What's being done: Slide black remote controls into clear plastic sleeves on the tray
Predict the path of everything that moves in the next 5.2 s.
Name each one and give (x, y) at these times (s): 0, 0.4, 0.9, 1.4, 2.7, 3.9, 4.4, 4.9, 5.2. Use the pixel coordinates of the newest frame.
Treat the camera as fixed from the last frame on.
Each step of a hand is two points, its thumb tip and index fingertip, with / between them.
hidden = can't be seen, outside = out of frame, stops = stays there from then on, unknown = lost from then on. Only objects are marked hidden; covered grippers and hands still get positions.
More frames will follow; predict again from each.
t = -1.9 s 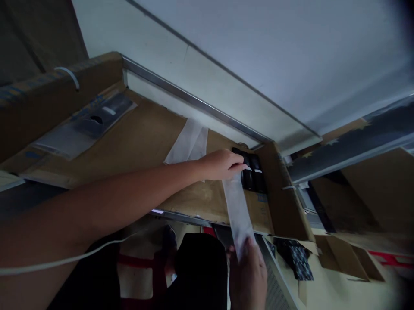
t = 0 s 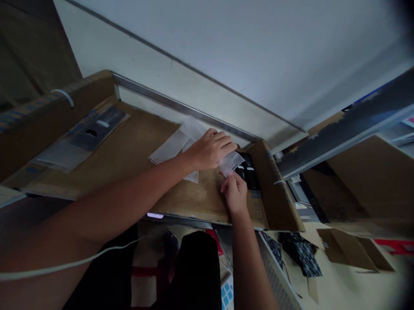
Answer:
clear plastic sleeve: (211, 146) (159, 131) (157, 133) (150, 134) (157, 141) (177, 142) (179, 145) (181, 147) (183, 149)
black remote control: (231, 161) (231, 161) (230, 164) (212, 164) (200, 173) (193, 163) (187, 151) (180, 147) (179, 146)
left hand: (223, 153)/(232, 150) (182, 141)/(187, 135) (170, 141)/(174, 132) (173, 150)/(181, 142) (182, 161)/(188, 155) (192, 155)/(194, 158) (194, 153)/(197, 157) (196, 161)/(203, 164) (188, 165)/(201, 152)
right hand: (229, 170)/(220, 178) (230, 172)/(226, 175) (225, 172)/(236, 174) (211, 174)/(218, 175) (208, 175)/(207, 182) (204, 167)/(197, 162) (197, 162)/(193, 161) (195, 161)/(196, 160) (202, 160)/(201, 160)

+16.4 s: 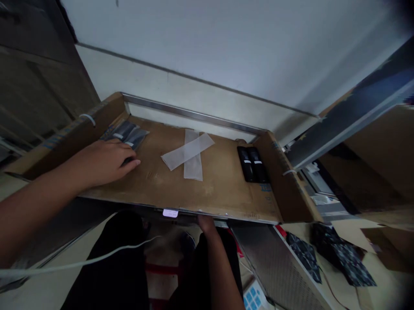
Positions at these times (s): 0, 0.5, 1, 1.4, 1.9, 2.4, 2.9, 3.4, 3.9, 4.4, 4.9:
clear plastic sleeve: (124, 149) (119, 156) stops
clear plastic sleeve: (188, 152) (193, 148) (192, 151) (193, 149) (193, 150) (192, 152) (193, 156) (198, 150) (198, 145) (199, 141) (201, 137)
black remote control: (246, 164) (246, 164) (246, 164) (244, 163) (232, 158) (232, 156) (231, 150) (232, 149) (239, 147) (245, 149) (241, 155)
left hand: (138, 162)/(135, 162) (201, 145)/(198, 138) (197, 142)/(197, 140) (197, 142)/(198, 141) (197, 142)/(198, 141) (198, 147)/(191, 145) (199, 148)/(197, 141) (198, 140)/(201, 143) (201, 136)/(205, 135) (203, 130)/(204, 130) (197, 125)/(200, 121)
right hand: (197, 213)/(193, 207) (197, 210)/(193, 207) (236, 171)/(245, 166) (239, 168)/(250, 172) (228, 165)/(236, 164) (231, 163)/(235, 163) (229, 159)/(233, 155) (229, 159)/(235, 155) (234, 160)/(241, 155) (229, 157)/(232, 164) (218, 164)/(225, 169)

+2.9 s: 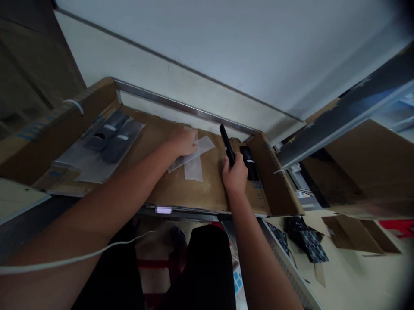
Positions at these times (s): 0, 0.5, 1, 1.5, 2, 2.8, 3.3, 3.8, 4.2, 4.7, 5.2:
clear plastic sleeve: (191, 153) (196, 147) (196, 143) (198, 138) (199, 134) (212, 140) (203, 150) (188, 147) (175, 137) (173, 134) (172, 134)
black remote control: (228, 149) (230, 148) (237, 146) (242, 149) (240, 155) (256, 154) (253, 153) (252, 155) (229, 155) (214, 158) (217, 156)
left hand: (197, 145)/(195, 138) (197, 137)/(199, 141) (200, 133)/(204, 132) (203, 127)/(204, 127) (197, 122)/(200, 118) (203, 124)/(205, 124) (217, 164)/(232, 146) (211, 161)/(223, 152) (204, 147)/(211, 140) (199, 142)/(208, 138) (196, 147)/(197, 140)
right hand: (227, 158)/(231, 154) (227, 158)/(232, 154) (232, 159)/(238, 154) (228, 156)/(229, 163) (217, 163)/(223, 167) (230, 159)/(235, 165) (224, 160)/(230, 165) (230, 157)/(228, 163) (217, 162)/(220, 167) (210, 168)/(214, 171) (216, 164)/(220, 167)

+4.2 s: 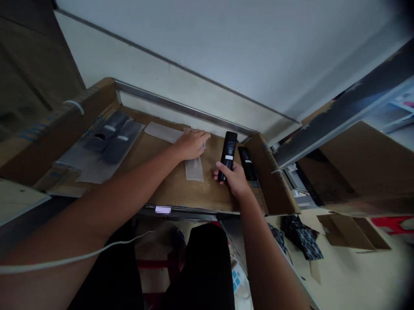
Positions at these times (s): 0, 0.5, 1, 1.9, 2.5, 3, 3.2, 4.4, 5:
clear plastic sleeve: (175, 138) (172, 135) (171, 135) (188, 149) (173, 136) (170, 136) (169, 136) (193, 114) (201, 116)
black remote control: (228, 156) (213, 159) (217, 157) (229, 150) (225, 154) (211, 156) (211, 156) (216, 156) (219, 156)
left hand: (203, 147)/(210, 141) (198, 143)/(207, 139) (196, 147)/(197, 140) (208, 164)/(219, 155) (197, 146)/(204, 136) (195, 149)/(204, 138) (202, 144)/(201, 136) (208, 141)/(213, 142) (212, 145)/(214, 144)
right hand: (217, 163)/(219, 168) (209, 169)/(213, 171) (216, 165)/(219, 167) (214, 161)/(218, 160) (215, 159)/(220, 163) (207, 168)/(211, 166) (207, 169)/(209, 166) (218, 156)/(218, 160) (221, 153)/(220, 157)

